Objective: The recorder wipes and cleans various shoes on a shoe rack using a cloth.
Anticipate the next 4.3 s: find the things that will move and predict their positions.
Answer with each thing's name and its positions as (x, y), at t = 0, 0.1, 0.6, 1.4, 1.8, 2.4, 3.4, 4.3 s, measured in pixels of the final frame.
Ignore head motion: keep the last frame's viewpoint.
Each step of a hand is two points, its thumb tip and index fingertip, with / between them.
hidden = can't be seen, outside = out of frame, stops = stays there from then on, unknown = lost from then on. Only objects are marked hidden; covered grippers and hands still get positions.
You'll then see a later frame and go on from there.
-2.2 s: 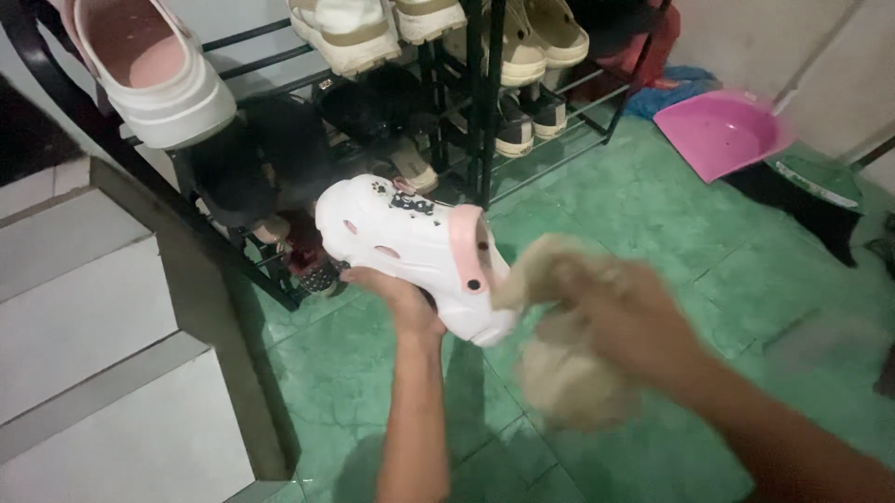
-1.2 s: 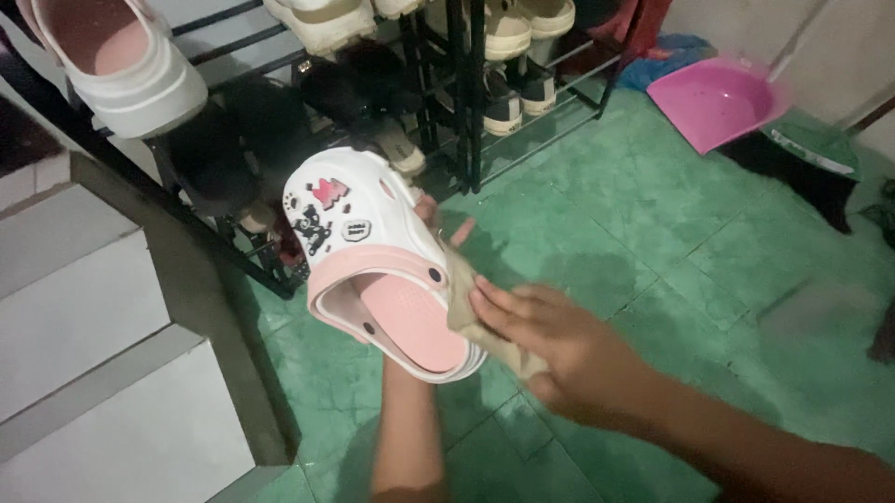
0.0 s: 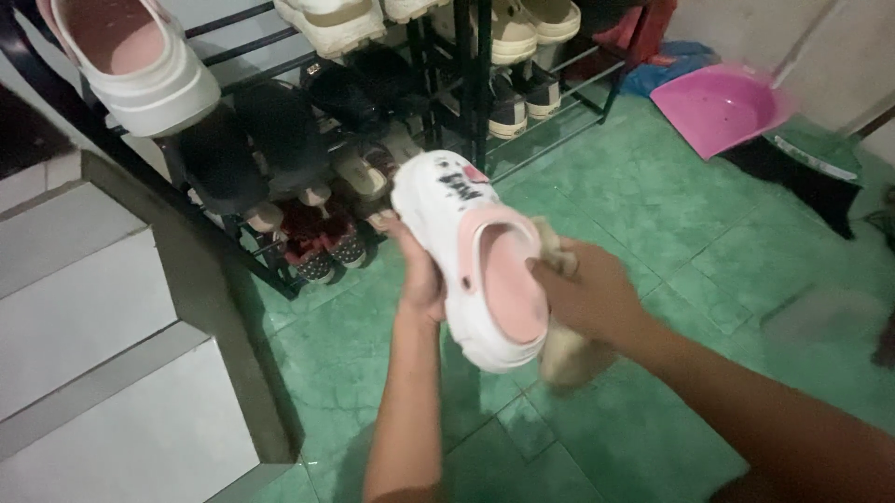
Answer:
white and pink clog with charms: (471, 258) (493, 261) (504, 311) (447, 292) (447, 292) (447, 292) (447, 292) (485, 271)
beige cleaning cloth: (571, 335) (578, 337) (555, 360) (516, 280) (563, 207) (509, 305) (520, 358) (604, 231)
left hand: (375, 223)/(445, 190) (382, 221)/(453, 214) (348, 243)/(425, 208) (470, 221)/(472, 211) (433, 208)/(477, 186) (347, 230)/(389, 166) (335, 222)/(399, 159) (473, 261)/(477, 261)
right hand: (530, 266)/(534, 255) (546, 260)/(549, 255) (532, 307)/(546, 300) (513, 265)/(489, 266) (589, 187)/(561, 195) (543, 284)/(507, 282) (543, 321)/(525, 309) (621, 177)/(603, 183)

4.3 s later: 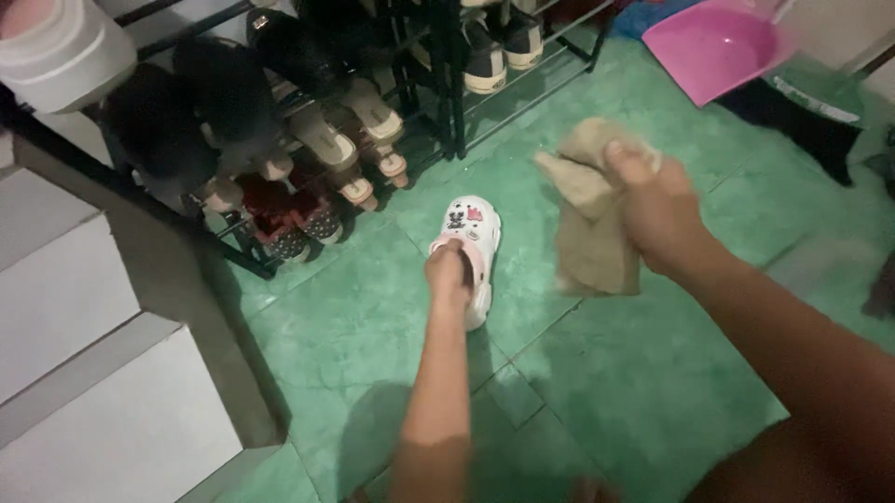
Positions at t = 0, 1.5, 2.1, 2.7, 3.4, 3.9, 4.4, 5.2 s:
white and pink clog with charms: (470, 251) (434, 182) (451, 221) (428, 218) (427, 218) (438, 211) (385, 169) (412, 191)
beige cleaning cloth: (597, 210) (459, 225) (472, 214) (546, 177) (547, 260) (491, 223) (581, 252) (521, 331)
left hand: (458, 240)/(462, 240) (376, 226)/(413, 196) (402, 230)/(432, 204) (371, 229)/(408, 196) (373, 232)/(412, 196) (400, 238)/(433, 207) (344, 231)/(360, 182) (388, 229)/(398, 211)
right hand: (616, 148)/(595, 153) (498, 269)/(476, 242) (489, 296)/(465, 241) (560, 186)/(543, 192) (549, 229)/(537, 218) (504, 310)/(478, 258) (614, 220)/(609, 225) (503, 291)/(504, 274)

